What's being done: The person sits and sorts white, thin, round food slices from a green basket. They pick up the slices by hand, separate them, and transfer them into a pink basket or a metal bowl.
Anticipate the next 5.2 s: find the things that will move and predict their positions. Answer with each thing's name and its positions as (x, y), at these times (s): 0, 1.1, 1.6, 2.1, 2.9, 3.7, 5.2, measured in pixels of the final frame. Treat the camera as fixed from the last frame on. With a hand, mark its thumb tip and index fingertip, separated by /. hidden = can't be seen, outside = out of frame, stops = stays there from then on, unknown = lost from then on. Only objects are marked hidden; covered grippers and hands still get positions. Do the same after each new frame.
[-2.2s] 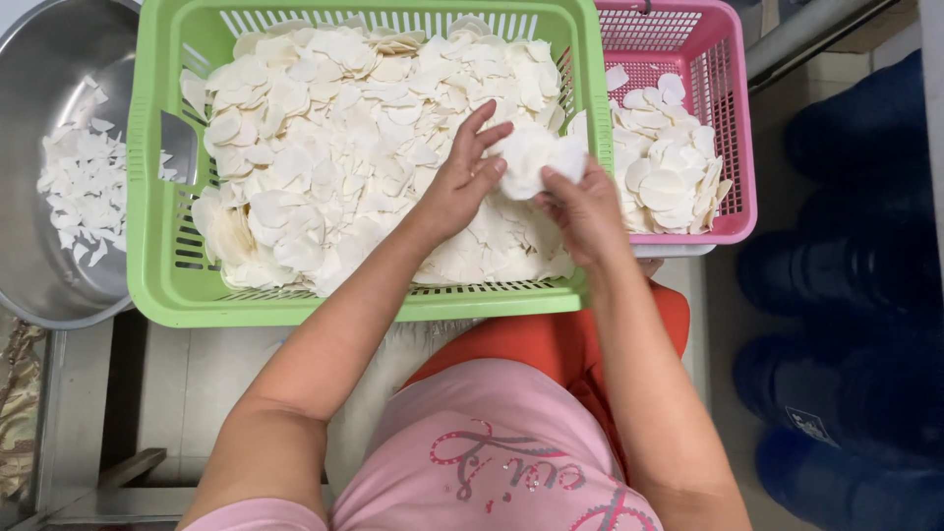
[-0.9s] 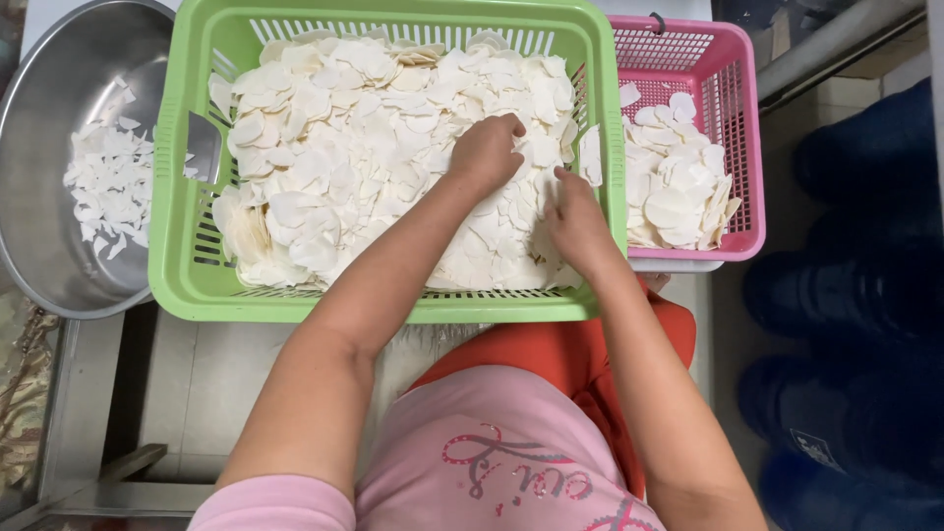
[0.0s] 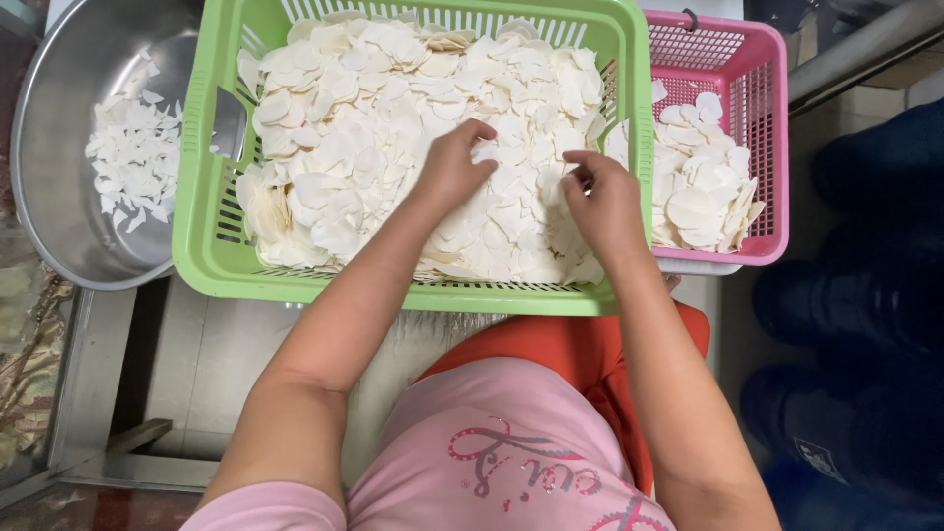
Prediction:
small bunch of white slices: (485, 152) (514, 180) (555, 196) (609, 157) hidden hidden hidden
small stack of white slices: hidden hidden hidden hidden (490, 121) (458, 133) (472, 135)
left hand: (494, 166)/(492, 135) (512, 164)/(513, 160) (549, 199)/(571, 172) (476, 115)/(510, 102) (492, 114)/(499, 107) (465, 115)/(467, 115) (476, 128)/(485, 114)
right hand: (570, 180)/(566, 158) (555, 188)/(558, 166) (581, 157)/(546, 175) (606, 168)/(617, 139) (536, 185)/(529, 156) (492, 222)/(505, 173) (545, 173)/(529, 150)

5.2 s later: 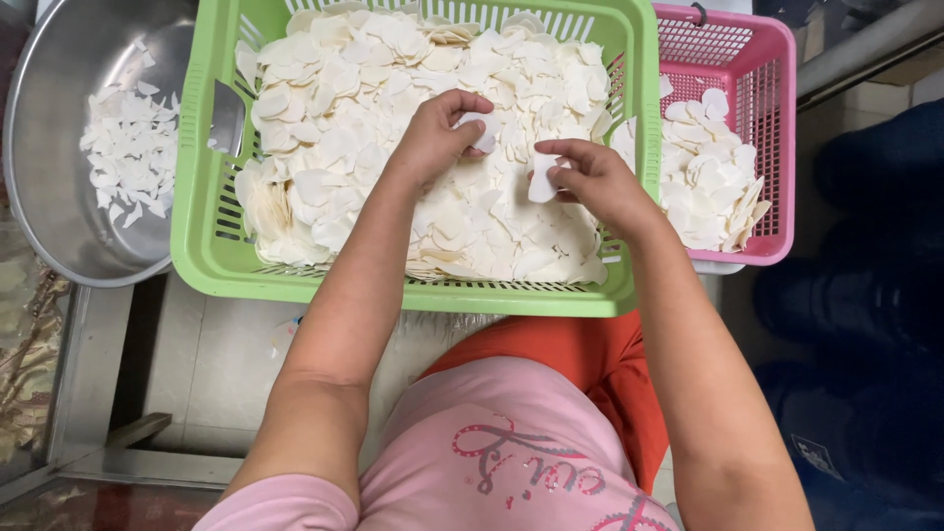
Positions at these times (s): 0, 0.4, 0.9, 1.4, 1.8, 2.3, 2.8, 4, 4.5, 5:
small stack of white slices: (476, 133) (566, 163) (723, 176) hidden hidden hidden hidden hidden hidden hidden
stack of white round slices: hidden hidden hidden hidden (532, 192) (526, 159) (557, 183) (569, 178) (701, 140) (750, 166)
left hand: (481, 125)/(490, 111) (572, 163)/(586, 140) (500, 190)/(506, 193) (531, 199)/(525, 176) (521, 198)/(530, 174) (514, 173)/(533, 132) (547, 190)/(552, 154) (550, 169)/(553, 162) (340, 73)/(350, 71) (287, 85)/(286, 54)
right hand: (552, 173)/(535, 149) (603, 133)/(563, 143) (732, 182)/(745, 163) (678, 169)/(690, 139) (569, 246)/(571, 214) (582, 196)/(581, 176) (563, 183)/(571, 173) (582, 172)/(582, 174) (707, 145)/(714, 148) (749, 161)/(773, 135)

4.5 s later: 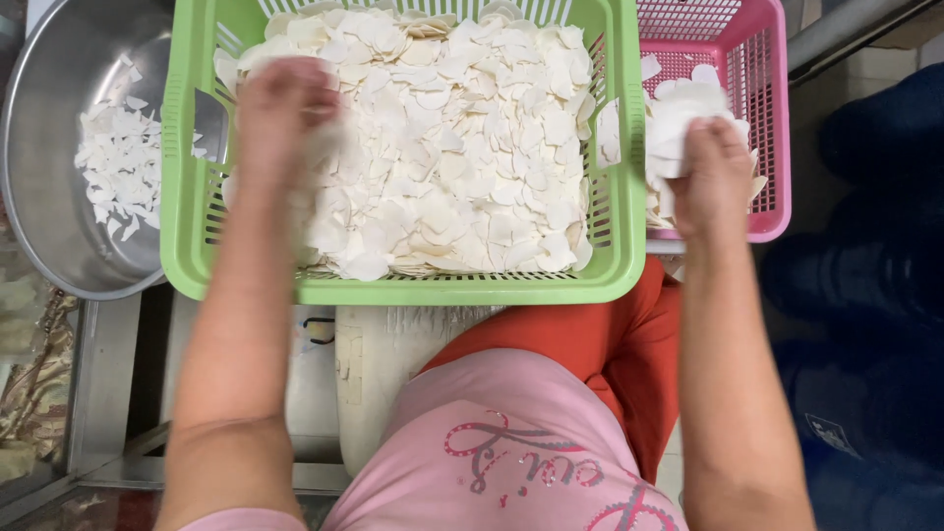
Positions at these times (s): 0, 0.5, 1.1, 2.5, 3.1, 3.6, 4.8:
stack of white round slices: (684, 118) (740, 142) hidden hidden hidden hidden hidden
stack of white round slices: hidden hidden hidden (546, 177) (543, 178) (529, 197) (727, 158)
left hand: (312, 73)/(322, 71) (265, 89)/(262, 59) (511, 192)/(509, 187) (545, 164)/(554, 141) (540, 140)/(546, 130) (563, 167)/(558, 167) (193, 61)/(188, 52)
right hand: (691, 123)/(699, 126) (737, 137)/(760, 108) (543, 208)/(554, 184) (585, 148)/(547, 139) (556, 179)/(553, 131) (535, 209)/(566, 149) (726, 160)/(739, 128)

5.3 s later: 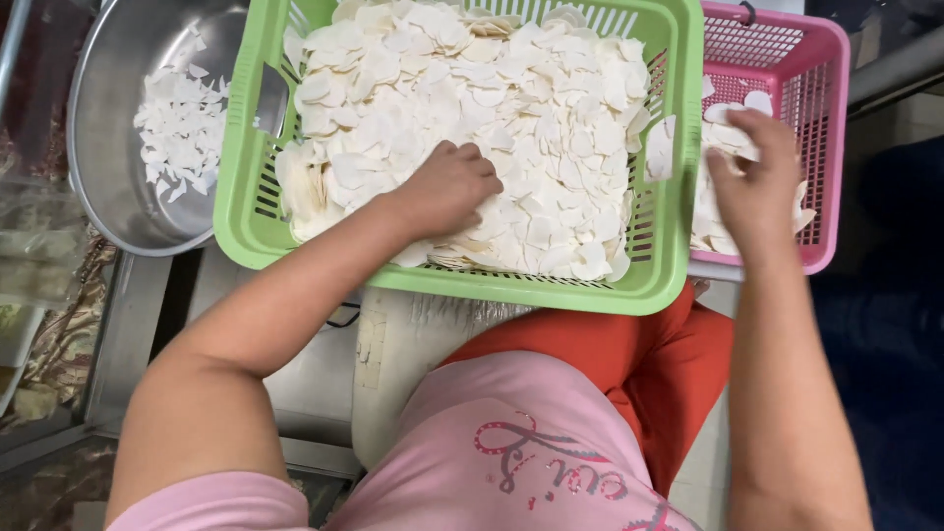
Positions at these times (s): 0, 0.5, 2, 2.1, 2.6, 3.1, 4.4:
bunch of white round slices: hidden hidden (576, 161) (580, 161) (579, 141) (586, 135) (752, 184)
left hand: (474, 214)/(486, 197) (482, 207)/(477, 205) (564, 157)/(561, 139) (567, 158)/(564, 139) (561, 144)/(558, 125) (567, 138)/(566, 113) (515, 178)/(524, 167)
right hand: (712, 151)/(723, 114) (485, 271)/(483, 245) (602, 165)/(594, 153) (577, 189)/(596, 161) (635, 173)/(624, 151) (695, 165)/(624, 148) (740, 185)/(753, 177)

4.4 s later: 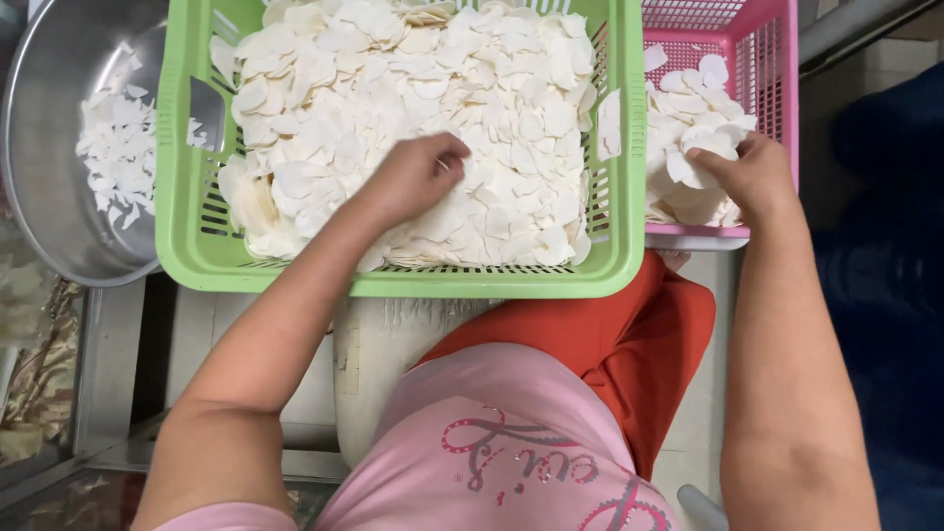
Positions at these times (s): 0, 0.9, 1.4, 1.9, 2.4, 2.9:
small bunch of white slices: hidden hidden (521, 236) (541, 176) (534, 162) (548, 170)
left hand: (459, 170)/(469, 158) (486, 242)/(495, 230) (443, 193)/(447, 192) (434, 216)/(448, 211) (444, 219)/(451, 223) (442, 217)/(444, 226)
right hand: (692, 154)/(706, 145) (537, 258)/(529, 238) (535, 246)/(534, 237) (549, 174)/(540, 167) (539, 180)/(541, 160) (545, 171)/(547, 161)

